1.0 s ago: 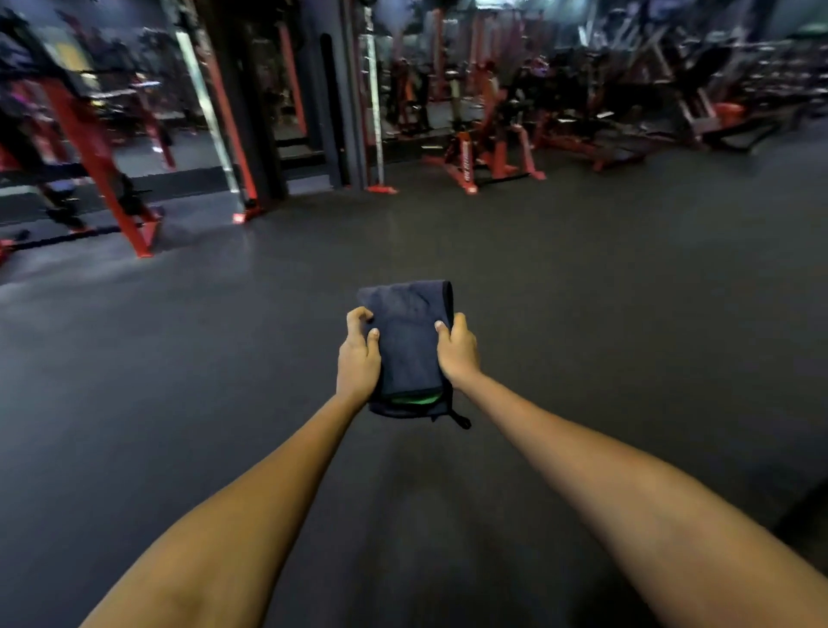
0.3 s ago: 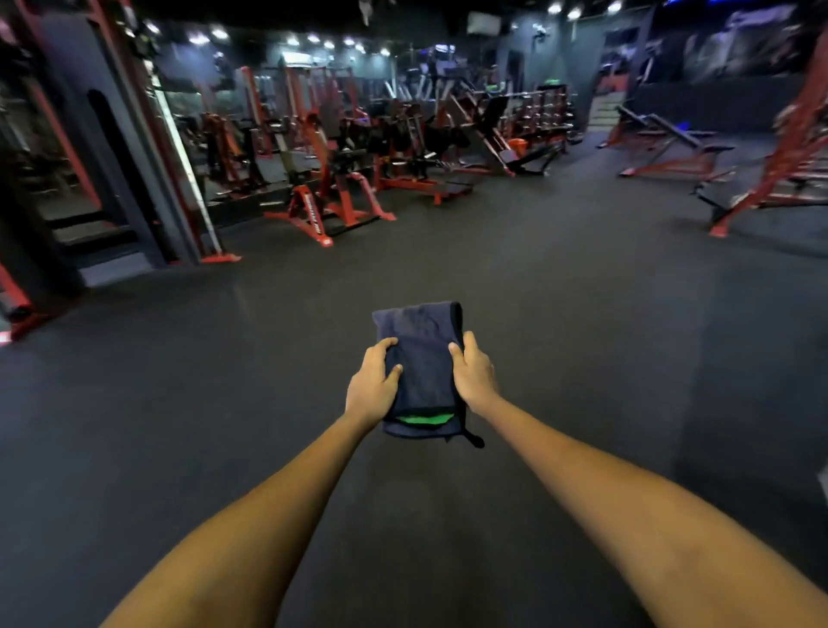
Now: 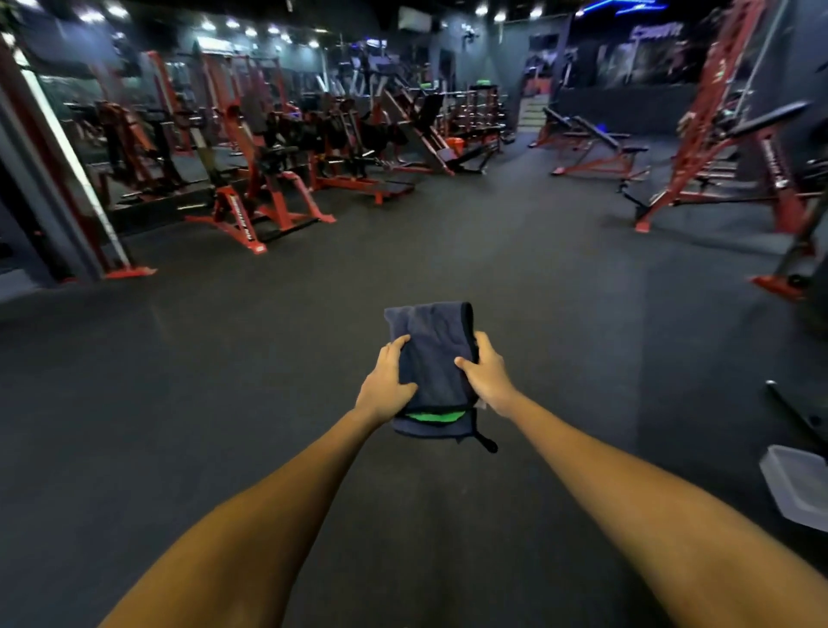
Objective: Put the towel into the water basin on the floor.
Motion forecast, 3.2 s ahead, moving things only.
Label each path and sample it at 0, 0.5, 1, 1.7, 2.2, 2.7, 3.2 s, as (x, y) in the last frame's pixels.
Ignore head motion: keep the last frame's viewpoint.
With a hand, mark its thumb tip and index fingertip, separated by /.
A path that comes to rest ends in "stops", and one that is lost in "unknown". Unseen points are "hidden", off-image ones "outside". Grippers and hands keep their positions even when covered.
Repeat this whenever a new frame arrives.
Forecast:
folded dark blue and green towel bundle: (433, 369) (527, 294) (648, 272) (785, 286) outside outside (824, 454)
left hand: (415, 389)/(408, 338) (500, 304)/(516, 268) (621, 278)/(644, 246) (760, 282)/(792, 265) outside outside (813, 438)/(821, 445)
right hand: (458, 360)/(461, 339) (548, 295)/(558, 286) (669, 272)/(684, 267) (806, 288)/outside outside outside outside

